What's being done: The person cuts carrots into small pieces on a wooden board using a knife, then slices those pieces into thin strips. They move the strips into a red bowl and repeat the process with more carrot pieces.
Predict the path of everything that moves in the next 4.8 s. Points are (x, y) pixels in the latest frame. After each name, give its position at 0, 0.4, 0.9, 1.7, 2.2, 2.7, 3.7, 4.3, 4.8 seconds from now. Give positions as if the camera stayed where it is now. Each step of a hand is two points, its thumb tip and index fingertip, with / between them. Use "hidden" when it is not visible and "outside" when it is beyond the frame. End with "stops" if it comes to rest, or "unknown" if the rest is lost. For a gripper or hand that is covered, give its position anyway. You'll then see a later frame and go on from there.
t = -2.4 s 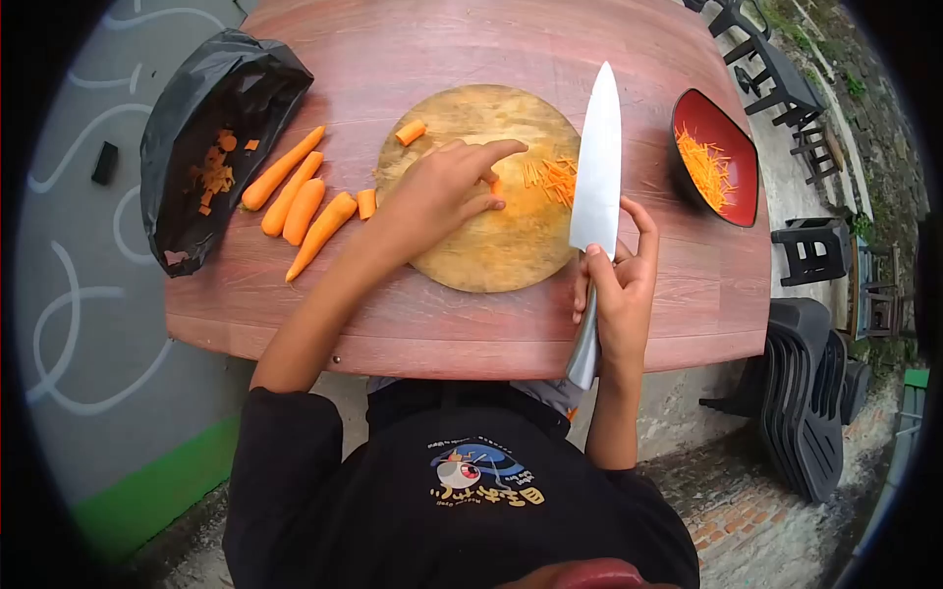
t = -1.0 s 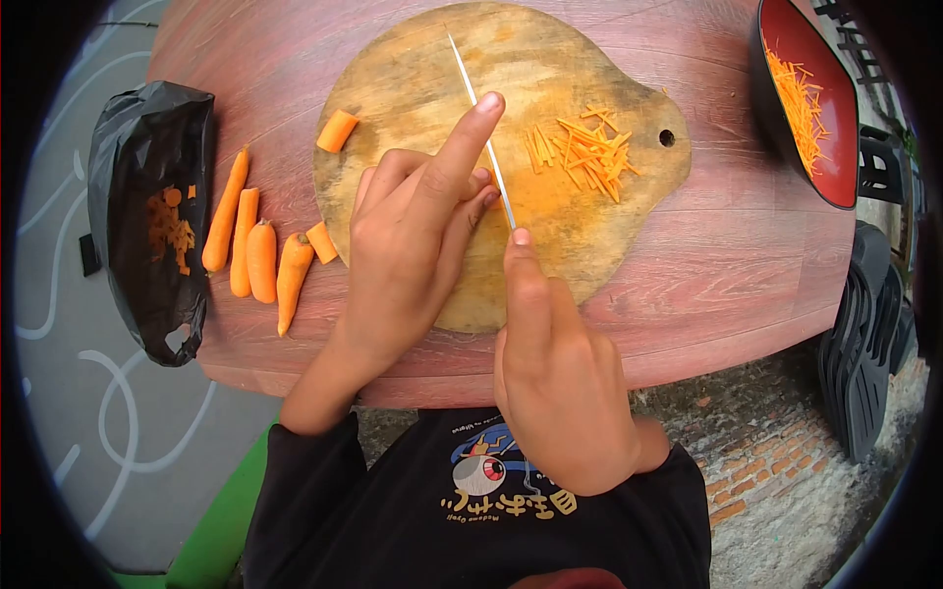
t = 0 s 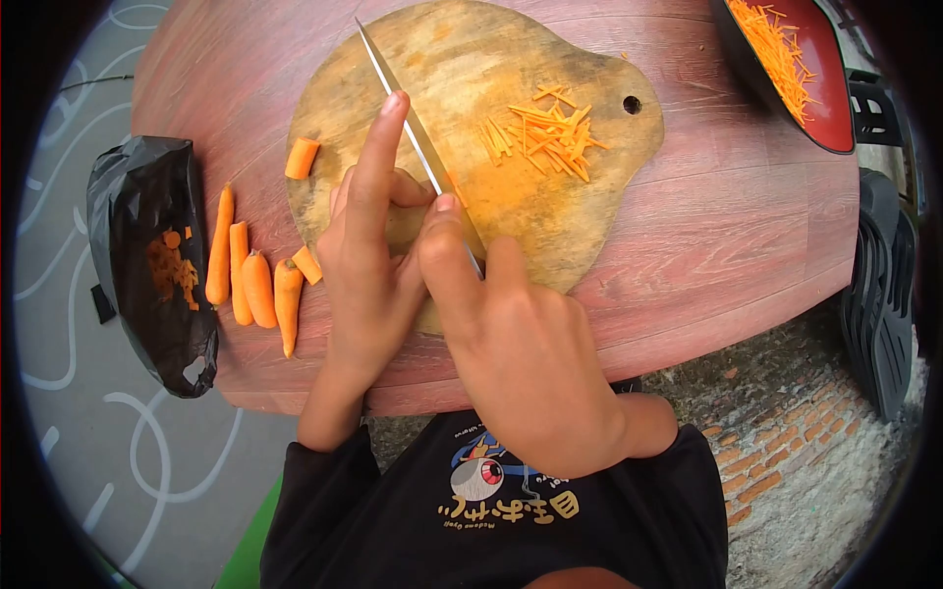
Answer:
large steel chef's knife: (436, 174) (430, 168) (435, 177) (421, 170) (420, 174) (422, 171) (612, 193) (627, 217) (508, 190)
left hand: (446, 209)/(391, 105) (433, 192)/(380, 93) (433, 199)/(373, 88) (426, 194)/(370, 89) (423, 193)/(370, 86) (429, 195)/(364, 84) (447, 188)/(360, 69) (457, 176)/(396, 63) (172, 207)/(164, 151)
right hand: (467, 292)/(445, 210) (447, 268)/(427, 203) (449, 285)/(444, 207) (444, 273)/(436, 207) (443, 284)/(433, 215) (440, 280)/(436, 213) (589, 236)/(639, 139) (624, 281)/(658, 189) (629, 279)/(617, 225)

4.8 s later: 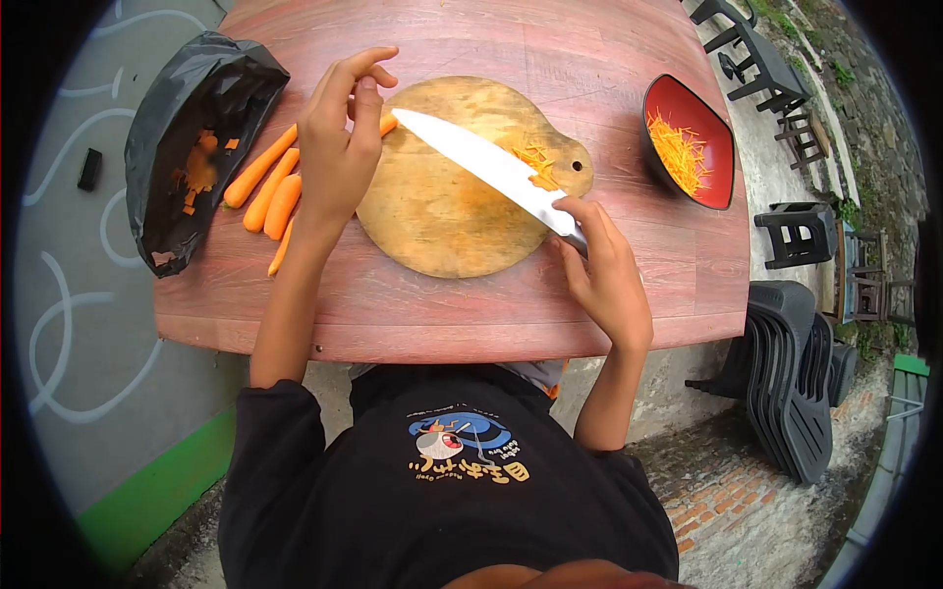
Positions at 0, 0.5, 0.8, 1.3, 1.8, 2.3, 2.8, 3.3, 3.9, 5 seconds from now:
large steel chef's knife: (508, 177) (525, 223) (513, 214) (518, 215) (516, 222) (563, 190) (500, 187) (493, 193) (499, 198) (507, 183)
short carrot chunk: (387, 124) (387, 124) (387, 124) (387, 124) (387, 124) (387, 124) (387, 124) (387, 124) (398, 115) (457, 161)
left hand: (370, 78)/(390, 54) (539, 216)/(529, 194) (540, 167)/(529, 156) (527, 164)/(550, 154) (471, 116)/(512, 91) (336, 151)/(347, 124) (308, 185)/(315, 161) (328, 185)/(337, 161) (383, 126)/(383, 111) (451, 170)/(446, 154)
right hand: (562, 245)/(560, 203) (566, 242)/(560, 223) (566, 241)/(562, 234) (567, 245)/(566, 242) (572, 265)/(561, 249) (588, 251)/(581, 231) (507, 233)/(513, 203) (498, 233)/(508, 205) (491, 245)/(529, 206) (510, 232)/(534, 162)

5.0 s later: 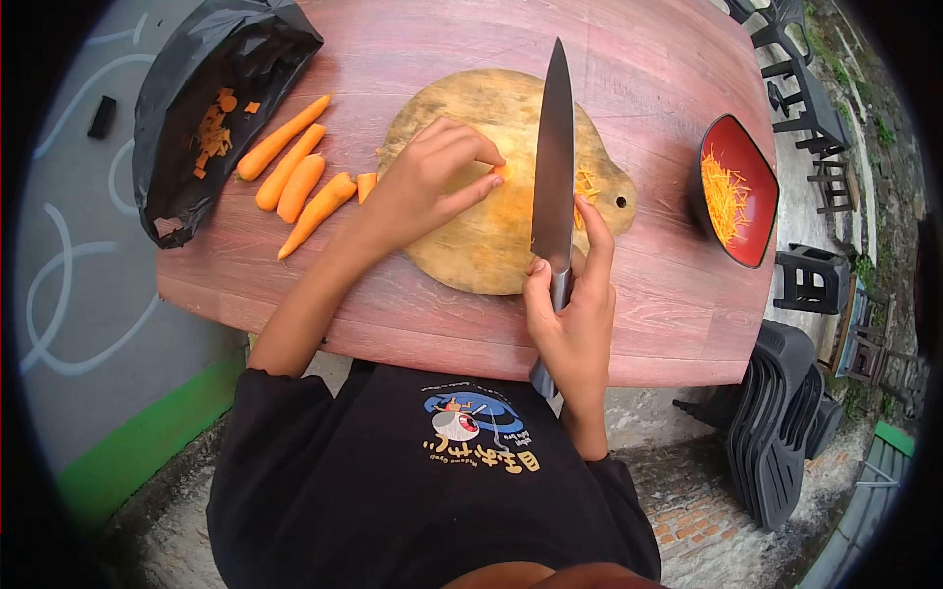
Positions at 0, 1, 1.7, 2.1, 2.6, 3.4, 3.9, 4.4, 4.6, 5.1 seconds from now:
large steel chef's knife: (553, 214) (518, 206) (503, 177) (496, 172) (498, 167) (501, 153) (543, 183) (549, 165) (549, 162) (624, 179)
short carrot chunk: (500, 172) (500, 172) (499, 170) (493, 176) (492, 177) (499, 177) (495, 177) (492, 180) (491, 174) (476, 200)
left hand: (493, 184)/(490, 165) (489, 178)/(482, 168) (484, 179)/(481, 167) (479, 184)/(478, 172) (472, 178)/(476, 173) (481, 181)/(485, 169) (486, 177)/(480, 167) (482, 177)/(479, 168) (482, 168)/(480, 154) (483, 167)/(489, 135)
right hand: (545, 265)/(585, 197) (518, 260)/(530, 201) (500, 269)/(509, 208) (493, 276)/(496, 197) (499, 269)/(496, 189) (491, 248)/(504, 174) (531, 227)/(565, 169) (528, 204)/(551, 173) (527, 197)/(548, 165) (588, 201)/(610, 179)

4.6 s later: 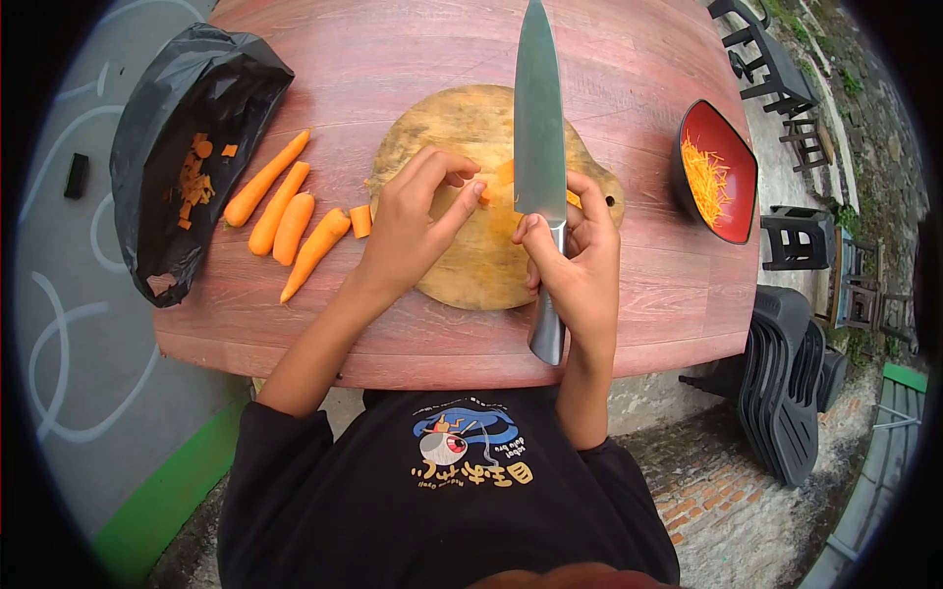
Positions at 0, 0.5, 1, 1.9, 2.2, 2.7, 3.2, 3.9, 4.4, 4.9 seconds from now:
large steel chef's knife: (541, 177) (614, 184) (648, 207) (601, 265) (605, 275) (560, 243) (549, 209) (537, 186) (512, 189) (508, 193)
short carrot chunk: (483, 193) (473, 222) (478, 224) (487, 228) (493, 223) (489, 203) (505, 191) stops
split half of a carrot chunk: (505, 172) (505, 172) (520, 190) (433, 150) stops
left hand: (476, 189)/(471, 175) (477, 189)/(478, 156) (525, 195)/(518, 170) (490, 238)/(487, 220) (486, 232)/(489, 217) (502, 222)/(494, 196) (501, 208)/(506, 184) (496, 198)/(501, 178) (492, 197)/(496, 185) (485, 200)/(489, 190)
right hand: (525, 213)/(539, 179) (583, 209)/(600, 185) (603, 241)/(635, 212) (583, 306)/(588, 269) (584, 323)/(590, 284) (548, 293)/(552, 256) (535, 251)/(543, 213) (527, 242)/(541, 200) (521, 282)/(532, 222) (528, 296)/(521, 225)

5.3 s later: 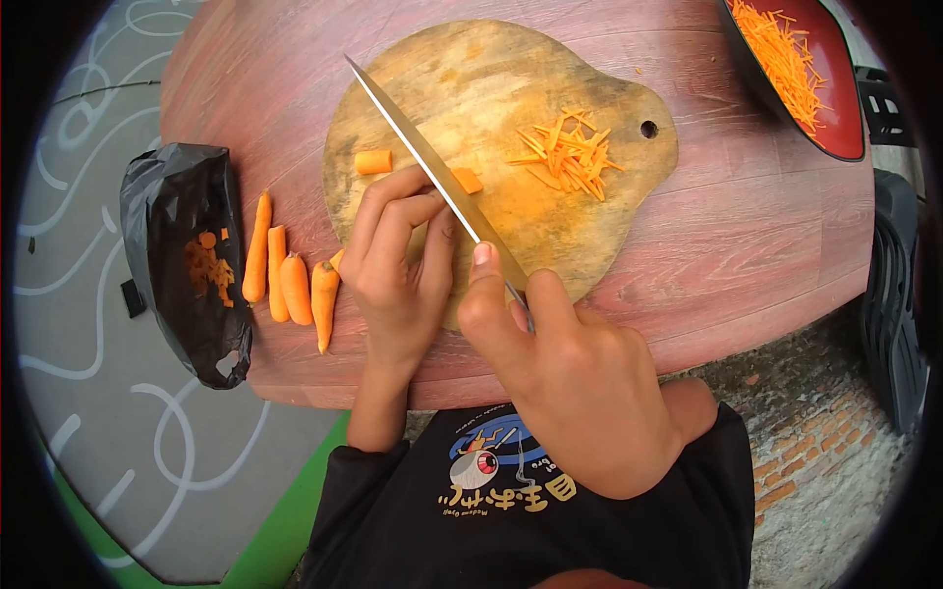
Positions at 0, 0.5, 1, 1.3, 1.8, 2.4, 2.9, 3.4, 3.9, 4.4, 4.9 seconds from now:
large steel chef's knife: (466, 211) (470, 218) (462, 199) (456, 187) (451, 174) (445, 161) (428, 171) (433, 173) (423, 157) (440, 152) (425, 162)
right hand: (517, 327)/(487, 268) (519, 329)/(482, 268) (508, 310)/(469, 248) (499, 296)/(462, 229) (487, 279)/(455, 225) (477, 252)/(443, 206) (487, 295)/(437, 232) (471, 287)/(427, 230) (469, 273)/(424, 222) (477, 252)/(441, 192) (470, 292)/(427, 218)

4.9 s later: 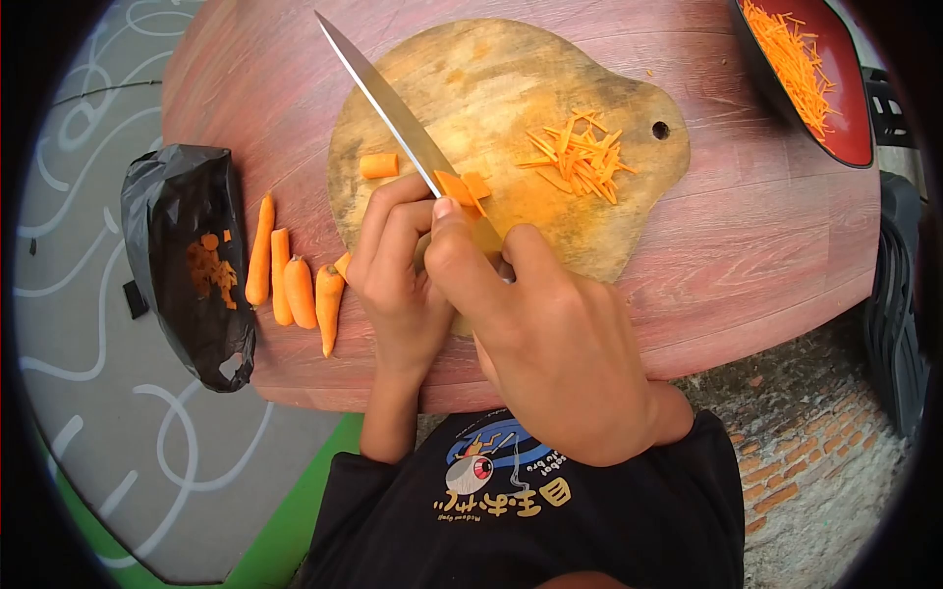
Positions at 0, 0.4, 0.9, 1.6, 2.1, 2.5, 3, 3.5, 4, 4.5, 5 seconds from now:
large steel chef's knife: (433, 166) (437, 167) (449, 173) (452, 178) (469, 187) (472, 183) (448, 185) (447, 186) (447, 187) (451, 190) (461, 198)
right hand: (479, 300)/(435, 225) (474, 292)/(429, 226) (478, 291)/(442, 235) (486, 296)/(453, 244) (503, 301)/(471, 249) (518, 300)/(484, 248) (496, 314)/(458, 262) (492, 312)/(454, 267) (492, 312)/(452, 251) (494, 315)/(456, 262) (507, 323)/(465, 271)

